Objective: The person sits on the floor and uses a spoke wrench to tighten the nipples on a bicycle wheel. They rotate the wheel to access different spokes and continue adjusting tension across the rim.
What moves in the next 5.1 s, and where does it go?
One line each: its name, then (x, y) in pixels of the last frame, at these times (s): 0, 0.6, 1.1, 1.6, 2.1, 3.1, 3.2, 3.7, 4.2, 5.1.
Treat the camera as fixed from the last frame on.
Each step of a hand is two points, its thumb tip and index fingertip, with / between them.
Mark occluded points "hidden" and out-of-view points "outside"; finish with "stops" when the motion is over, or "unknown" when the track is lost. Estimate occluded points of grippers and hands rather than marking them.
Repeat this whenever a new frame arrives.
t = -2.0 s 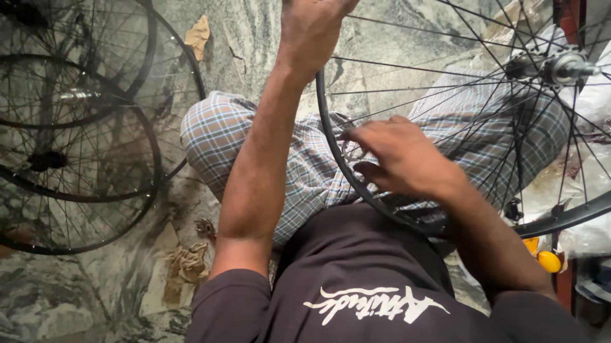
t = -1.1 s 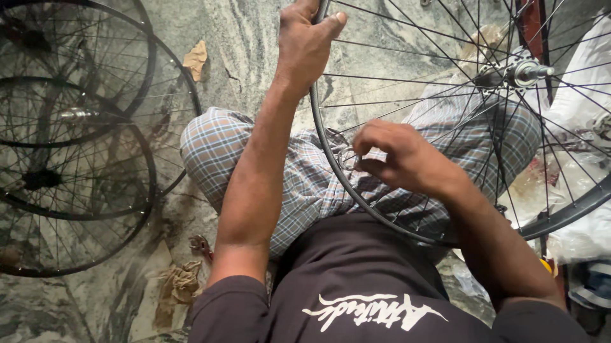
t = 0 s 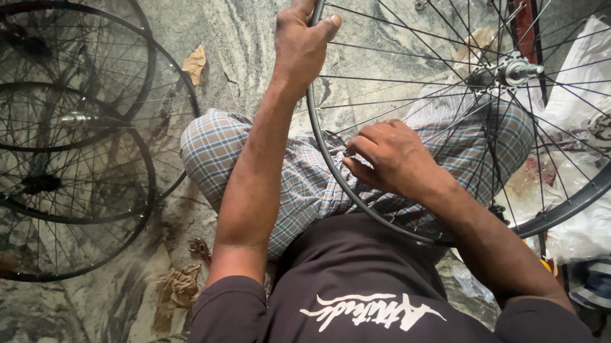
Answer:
black spoked bicycle wheel: (498, 75) (493, 74) (498, 75) (492, 79) (493, 75) (502, 79) (497, 81) (494, 80) (487, 81) (485, 82)
small metal spoke wrench: (348, 154) (345, 156) (341, 159) (342, 162) (341, 158) (332, 140) (338, 147) (345, 167) (341, 165) (337, 166)
left hand: (337, 18)/(331, 1) (335, 20)/(330, 3) (336, 18)/outside (337, 19)/outside (335, 21)/outside (340, 22)/outside (337, 21)/outside (335, 8)/outside (333, 8)/(332, 4) (330, 17)/(324, 5)
right hand: (346, 163)/(355, 151) (343, 162)/(351, 151) (350, 159)/(344, 151) (349, 170)/(343, 153) (351, 173)/(343, 150) (339, 149)/(337, 138) (343, 165)/(339, 157) (356, 175)/(345, 154) (351, 182)/(345, 167) (351, 177)/(337, 156)

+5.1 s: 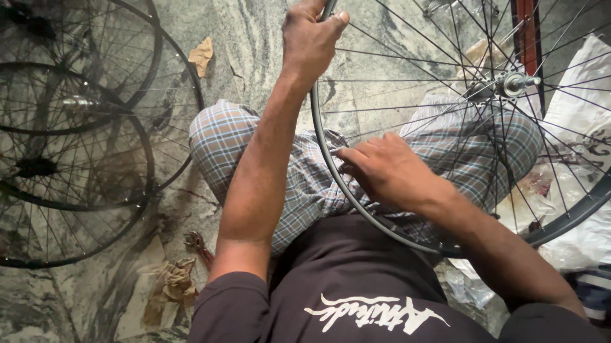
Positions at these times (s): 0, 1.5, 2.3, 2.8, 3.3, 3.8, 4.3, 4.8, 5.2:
black spoked bicycle wheel: (495, 88) (497, 87) (498, 87) (497, 94) (522, 66) (521, 74) (520, 74) (517, 71) (521, 76)
small metal spoke wrench: (344, 165) (352, 164) (355, 144) (341, 153) (362, 155) (360, 157) (361, 153) (354, 154) (355, 153)
left hand: (344, 15)/(339, 3) (345, 14)/(342, 7) (347, 15)/outside (352, 21)/outside (355, 16)/outside (354, 21)/outside (352, 21)/outside (352, 22)/outside (354, 21)/outside
right hand: (357, 176)/(344, 155) (351, 171)/(359, 159) (365, 149)/(359, 135) (351, 169)/(346, 150) (372, 173)/(361, 146) (364, 170)/(353, 153) (364, 164)/(360, 144) (364, 163)/(358, 145) (359, 160)/(356, 146)

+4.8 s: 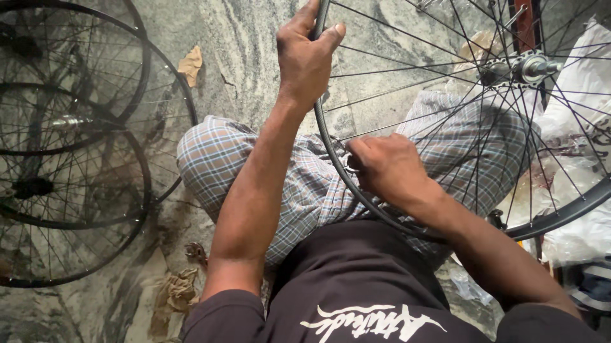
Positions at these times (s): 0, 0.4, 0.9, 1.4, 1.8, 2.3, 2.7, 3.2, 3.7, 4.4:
small metal spoke wrench: (350, 160) (351, 160) (353, 166) (354, 158) (363, 156) (357, 161) (357, 162) (355, 168) (354, 155) (367, 156)
left hand: (341, 27)/outside (343, 27)/outside (339, 29)/outside (343, 26)/(336, 1) (345, 26)/(341, 8) (344, 24)/(336, 37) (346, 27)/(336, 39) (343, 30)/(336, 10) (350, 30)/outside (345, 26)/(342, 8)
right hand: (361, 168)/(354, 150) (356, 166)/(352, 152) (362, 179)/(352, 158) (368, 175)/(371, 162) (362, 169)/(369, 156) (357, 172)/(363, 161) (359, 167)/(369, 159) (360, 177)/(355, 165) (368, 170)/(362, 152) (366, 167)/(372, 156)

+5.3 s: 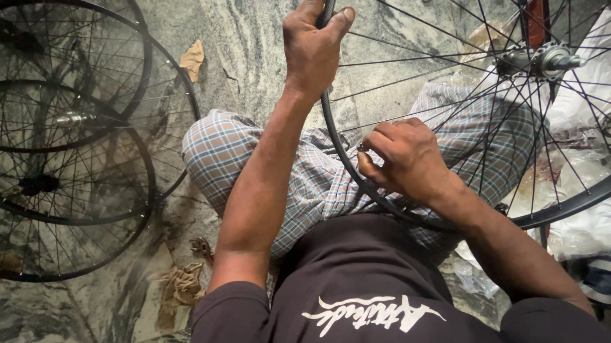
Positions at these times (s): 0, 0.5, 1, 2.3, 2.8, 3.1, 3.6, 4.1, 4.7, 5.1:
black spoked bicycle wheel: (533, 63) (527, 63) (518, 65) (523, 62) (523, 65) (521, 62) stops
small metal spoke wrench: (364, 148) (352, 135) (356, 152) (366, 160) (368, 159) (362, 159) (376, 145) (366, 153) (368, 149) (375, 152)
right hand: (362, 156)/(372, 148) (359, 137)/(356, 125) (366, 150)/(361, 138) (375, 162)/(363, 141) (374, 163)/(361, 140) (368, 171)/(364, 155) (376, 161)/(386, 149) (364, 161)/(374, 153) (372, 155)/(375, 146) (381, 161)/(373, 147)

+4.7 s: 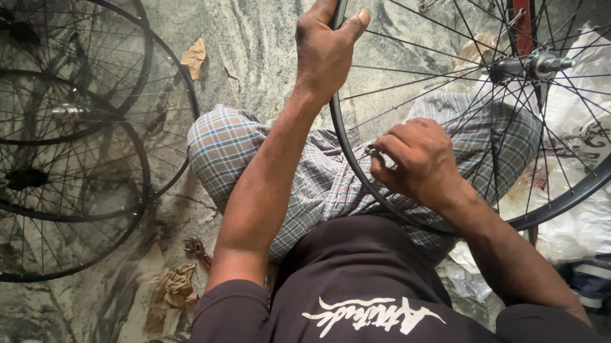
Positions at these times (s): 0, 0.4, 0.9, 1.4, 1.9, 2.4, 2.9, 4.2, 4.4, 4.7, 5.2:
black spoked bicycle wheel: (523, 68) (524, 68) (527, 70) (528, 76) (530, 72) (537, 72) (519, 85) (526, 76) stops
small metal spoke wrench: (372, 151) (380, 153) (371, 156) (370, 157) (364, 156) (355, 128) (345, 148) (365, 153) (356, 152) stops
left hand: (366, 13)/outside (366, 14)/outside (363, 17)/outside (365, 15)/outside (365, 12)/outside (364, 15)/outside (356, 15)/outside (357, 9)/outside (359, 9)/(350, 4) (355, 12)/outside (351, 11)/outside
right hand: (376, 156)/(380, 148) (385, 162)/(378, 148) (376, 157)/(367, 139) (377, 176)/(370, 160) (375, 172)/(371, 160) (359, 132)/(360, 127) (361, 160)/(357, 147) (364, 166)/(363, 155) (376, 151)/(364, 137) (364, 152)/(360, 140) (363, 154)/(358, 141)

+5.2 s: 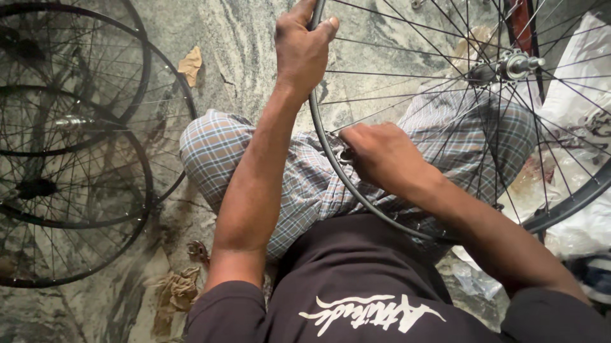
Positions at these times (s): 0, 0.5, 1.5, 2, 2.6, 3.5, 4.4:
black spoked bicycle wheel: (500, 71) (498, 73) (502, 68) (500, 69) (505, 68) (509, 71) (517, 61)
small metal spoke wrench: (346, 153) (346, 155) (350, 147) (349, 150) (364, 147) (346, 155) (335, 129)
left hand: (331, 20)/outside (334, 21)/outside (336, 15)/(327, 26) (334, 16)/(331, 12) (337, 16)/(330, 13) (339, 20)/outside (342, 13)/outside
right hand: (353, 155)/(347, 142) (347, 158)/(346, 144) (348, 158)/(360, 147) (345, 157)/(355, 147) (362, 150)/(366, 141) (357, 161)/(349, 146) (343, 135)/(342, 126)

